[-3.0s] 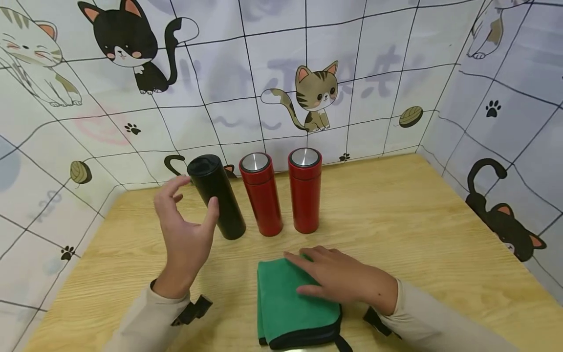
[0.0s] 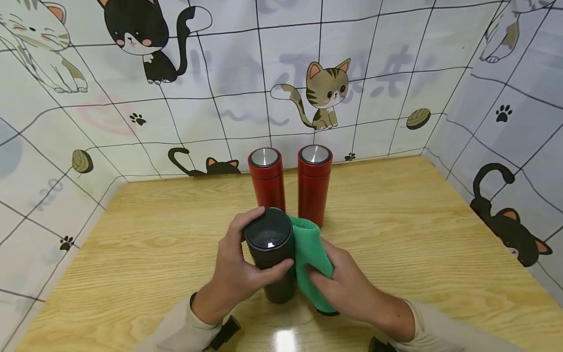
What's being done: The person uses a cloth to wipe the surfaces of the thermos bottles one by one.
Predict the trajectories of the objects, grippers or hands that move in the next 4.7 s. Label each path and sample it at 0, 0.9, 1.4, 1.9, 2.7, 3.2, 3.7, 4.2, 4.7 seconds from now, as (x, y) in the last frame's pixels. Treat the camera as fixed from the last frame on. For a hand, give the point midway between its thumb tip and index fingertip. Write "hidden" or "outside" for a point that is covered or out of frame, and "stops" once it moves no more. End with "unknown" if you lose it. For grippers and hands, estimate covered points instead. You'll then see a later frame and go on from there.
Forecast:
right hand: (304, 252) (311, 256) (314, 256) (315, 254) (313, 269) (313, 263) (313, 244) (302, 251) (306, 243)

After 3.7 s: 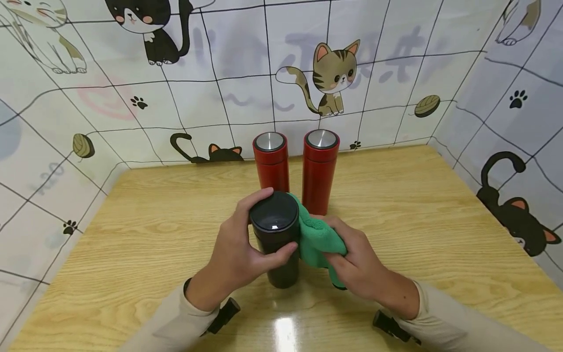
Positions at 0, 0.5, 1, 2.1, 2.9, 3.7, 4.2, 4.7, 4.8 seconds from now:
black thermos bottle: (278, 241) (276, 244) (276, 243) (272, 244) (272, 243) (271, 249) (272, 247) (270, 253) (269, 254)
green cloth with black edging: (318, 241) (318, 247) (318, 244) (316, 247) (317, 247) (317, 251) (317, 249) (316, 253) (315, 255)
left hand: (285, 218) (283, 223) (288, 225) (284, 226) (283, 227) (285, 229) (284, 231) (288, 240) (287, 237)
right hand: (320, 232) (309, 239) (312, 231) (311, 233) (312, 234) (309, 238) (312, 236) (307, 240) (305, 241)

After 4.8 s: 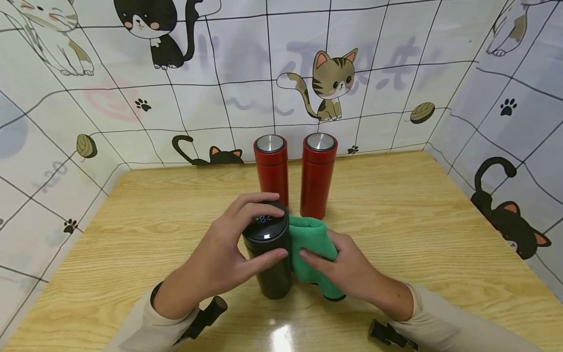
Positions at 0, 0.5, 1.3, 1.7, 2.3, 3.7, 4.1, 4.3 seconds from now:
black thermos bottle: (269, 248) (271, 252) (260, 249) (248, 242) (253, 232) (241, 250) stops
green cloth with black edging: (313, 253) (314, 253) (310, 265) (313, 262) (309, 272) (315, 241) (301, 233) (301, 229)
left hand: (287, 233) (286, 230) (265, 212) (233, 218) (247, 211) (265, 245) (258, 243) (259, 245)
right hand: (303, 240) (306, 237) (299, 245) (309, 233) (304, 241) (318, 226) (312, 241) (314, 237)

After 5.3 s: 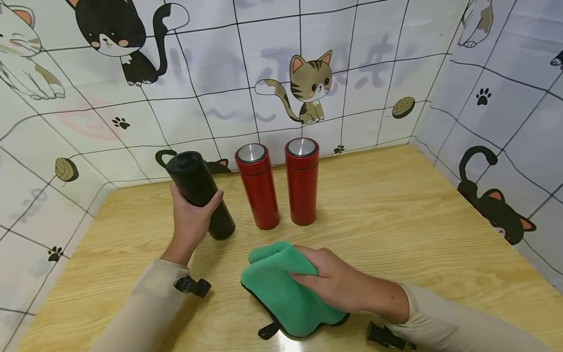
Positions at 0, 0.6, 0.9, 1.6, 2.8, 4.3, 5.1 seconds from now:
red thermos bottle with silver lid: (259, 187) (259, 187) (259, 187) (255, 195) (265, 244) (259, 244) (257, 243)
green cloth with black edging: (289, 290) (294, 288) (297, 290) (303, 255) (304, 241) (305, 237) (299, 240)
left hand: (209, 182) (218, 194) (253, 183) (258, 185) (269, 235) (265, 231) (265, 227)
right hand: (284, 264) (288, 263) (289, 268) (306, 231) (299, 236) (305, 231) (302, 238)

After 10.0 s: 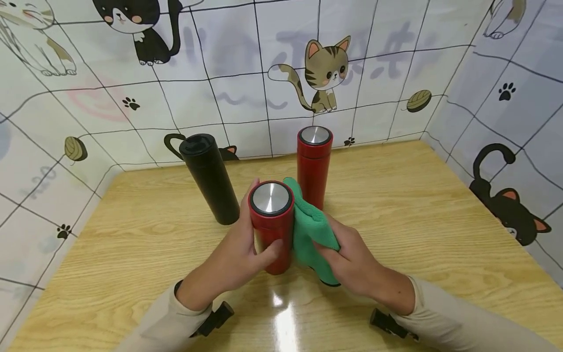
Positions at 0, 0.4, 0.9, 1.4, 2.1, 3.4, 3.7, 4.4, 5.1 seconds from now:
red thermos bottle with silver lid: (274, 228) (271, 230) (258, 235) (259, 241) (273, 246) (247, 226) (253, 178) (267, 173) (265, 171)
green cloth with black edging: (312, 231) (317, 232) (320, 218) (316, 219) (313, 270) (311, 275) (313, 275) (306, 282) (303, 285)
left hand: (274, 210) (284, 217) (284, 221) (288, 227) (286, 228) (255, 207) (259, 160) (274, 153) (272, 158)
right hand: (313, 224) (315, 223) (323, 217) (319, 220) (305, 239) (303, 238) (311, 249) (304, 260) (307, 268)

